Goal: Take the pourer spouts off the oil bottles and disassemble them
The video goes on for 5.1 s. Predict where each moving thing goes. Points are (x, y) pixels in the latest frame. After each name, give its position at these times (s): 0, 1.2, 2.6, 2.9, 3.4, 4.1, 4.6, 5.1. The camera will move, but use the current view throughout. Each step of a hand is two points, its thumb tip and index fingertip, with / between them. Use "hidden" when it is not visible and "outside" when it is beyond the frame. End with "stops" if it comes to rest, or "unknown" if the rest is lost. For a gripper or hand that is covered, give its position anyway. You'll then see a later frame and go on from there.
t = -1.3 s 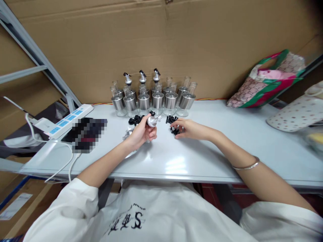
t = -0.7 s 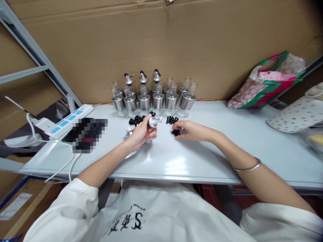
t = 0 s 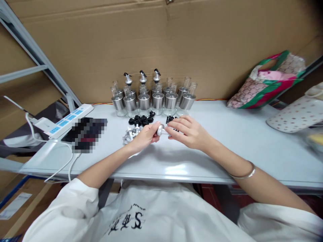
silver pourer spout: (160, 130) (171, 129) (169, 128) (168, 130) (170, 136) (170, 130) stops
left hand: (162, 119)/(155, 135) (167, 136)/(160, 138) (163, 133)/(160, 128) (163, 132)/(162, 131) (166, 127)/(158, 141) (165, 135)/(164, 130) stops
right hand: (168, 137)/(164, 132) (175, 126)/(180, 135) (170, 129)/(173, 141) (170, 136)/(170, 135) (173, 137)/(175, 137) (173, 133)/(175, 129) (173, 136)/(175, 128) (179, 127)/(181, 139)

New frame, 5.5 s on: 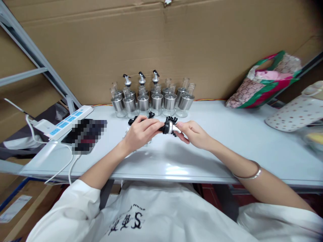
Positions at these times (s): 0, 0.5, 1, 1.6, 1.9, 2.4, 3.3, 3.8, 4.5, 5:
silver pourer spout: (172, 128) (168, 126) (166, 127) (161, 137) (158, 145) (158, 140) hidden hidden hidden hidden
black ribbed stopper: (165, 128) (135, 105) (137, 116) hidden hidden hidden hidden hidden hidden hidden
glass oil bottle with steel sleeve: (155, 93) (155, 93) (155, 93) (155, 93) (155, 93) (155, 93) (155, 93) (155, 93) (155, 93) (171, 42)
silver pourer spout with black stopper: (155, 78) (155, 78) (155, 78) (155, 78) (155, 78) (155, 78) (155, 78) (155, 78) (155, 80) (190, 2)
black spout flip cap: (156, 72) (156, 72) (156, 72) (156, 72) (156, 72) (156, 72) (156, 72) (156, 72) (174, 35) outside
left hand: (160, 131)/(164, 126) (135, 109)/(137, 103) (133, 115)/(138, 111) (134, 117)/(136, 116) (135, 117)/(137, 115) (140, 141)/(139, 125) (144, 147)/(142, 131) (139, 143)/(138, 130) (168, 193)/(173, 163) (167, 191)/(173, 163)
right hand: (177, 123)/(187, 143) (171, 128)/(171, 127) (170, 130)/(169, 127) (165, 137)/(165, 136) (164, 144)/(161, 142) (161, 137)/(160, 138) (141, 142)/(138, 130) (143, 129)/(143, 109) (154, 74)/(156, 72) outside

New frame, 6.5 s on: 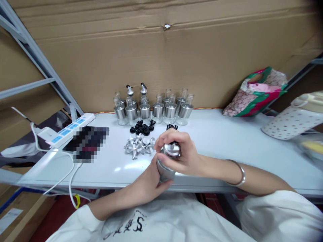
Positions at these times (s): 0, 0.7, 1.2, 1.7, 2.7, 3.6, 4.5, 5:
glass oil bottle with steel sleeve: (167, 168) (165, 181) (162, 169) (164, 181) (171, 158) (159, 108) (157, 107) (157, 103)
silver pourer spout with black stopper: (172, 149) (175, 153) (167, 129) (174, 138) (191, 127) (167, 99) (171, 114) (173, 122)
black spout flip cap: (175, 141) (180, 142) (171, 119) (179, 127) (192, 114) hidden hidden hidden
left hand: (173, 182)/(165, 148) (172, 203)/(173, 176) (161, 190)/(173, 181) (165, 209)/(174, 191) (179, 169)/(173, 148) (158, 133)/(154, 127) (161, 133)/(156, 129) (169, 138)/(162, 131)
right hand: (162, 153)/(165, 146) (161, 159)/(174, 152) (158, 129)/(169, 123) (163, 137)/(175, 132) (173, 137)/(192, 122) (159, 98)/(160, 95) (157, 104)/(155, 101) (163, 122)/(170, 118)

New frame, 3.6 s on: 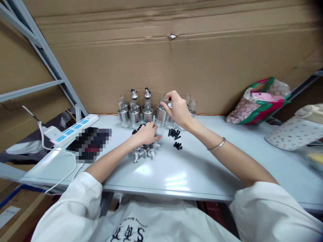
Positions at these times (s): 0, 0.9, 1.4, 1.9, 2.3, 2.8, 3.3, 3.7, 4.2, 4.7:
silver pourer spout with black stopper: (170, 104) (174, 119) (176, 127) (166, 139) (165, 138) (164, 138) (164, 136) (165, 139) (165, 145) (163, 143)
left hand: (160, 136)/(156, 131) (163, 137)/(158, 133) (171, 142)/(164, 135) (164, 142)/(162, 144) (161, 141)/(161, 139) (158, 137)/(159, 138) (159, 137)/(159, 135) (166, 144)/(163, 138) (168, 150)/(163, 147) (167, 146)/(162, 143)
right hand: (163, 103)/(164, 100) (160, 108)/(158, 106) (166, 126)/(172, 122) (168, 136)/(168, 140) (175, 131)/(182, 133) (172, 135)/(172, 134) (167, 142)/(164, 137) (167, 148)/(167, 140) (172, 140)/(169, 139) (179, 133)/(178, 140)

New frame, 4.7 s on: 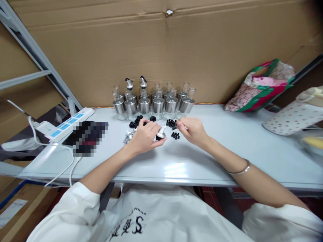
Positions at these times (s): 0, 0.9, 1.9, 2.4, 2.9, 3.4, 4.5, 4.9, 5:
left hand: (164, 137)/(160, 134) (161, 133)/(156, 131) (161, 133)/(156, 131) (161, 133)/(157, 131) (161, 133)/(157, 131) (161, 133)/(157, 131) (167, 141)/(169, 124) (166, 138)/(168, 122) (166, 139)/(166, 124)
right hand: (177, 123)/(176, 130) (180, 129)/(178, 131) (181, 132)/(173, 134) (179, 138)/(171, 133) (174, 144)/(168, 137) (175, 141)/(170, 135) (172, 134)/(166, 127) (171, 135)/(167, 130) (171, 135)/(169, 130)

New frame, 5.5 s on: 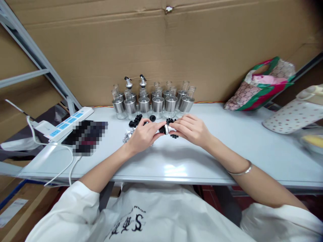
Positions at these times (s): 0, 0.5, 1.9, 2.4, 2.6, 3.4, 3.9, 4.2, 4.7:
left hand: (163, 133)/(166, 124) (162, 131)/(157, 126) (159, 130)/(158, 130) (157, 130)/(159, 130) (157, 130)/(158, 131) (157, 131)/(158, 131) (165, 137)/(162, 130) (165, 138)/(161, 132) (165, 137)/(156, 137)
right hand: (171, 133)/(168, 128) (169, 136)/(172, 131) (171, 134)/(171, 128) (173, 132)/(172, 126) (173, 132)/(172, 127) (175, 133)/(175, 131) (172, 135)/(173, 133) (167, 138)/(171, 136) (168, 135)/(168, 132)

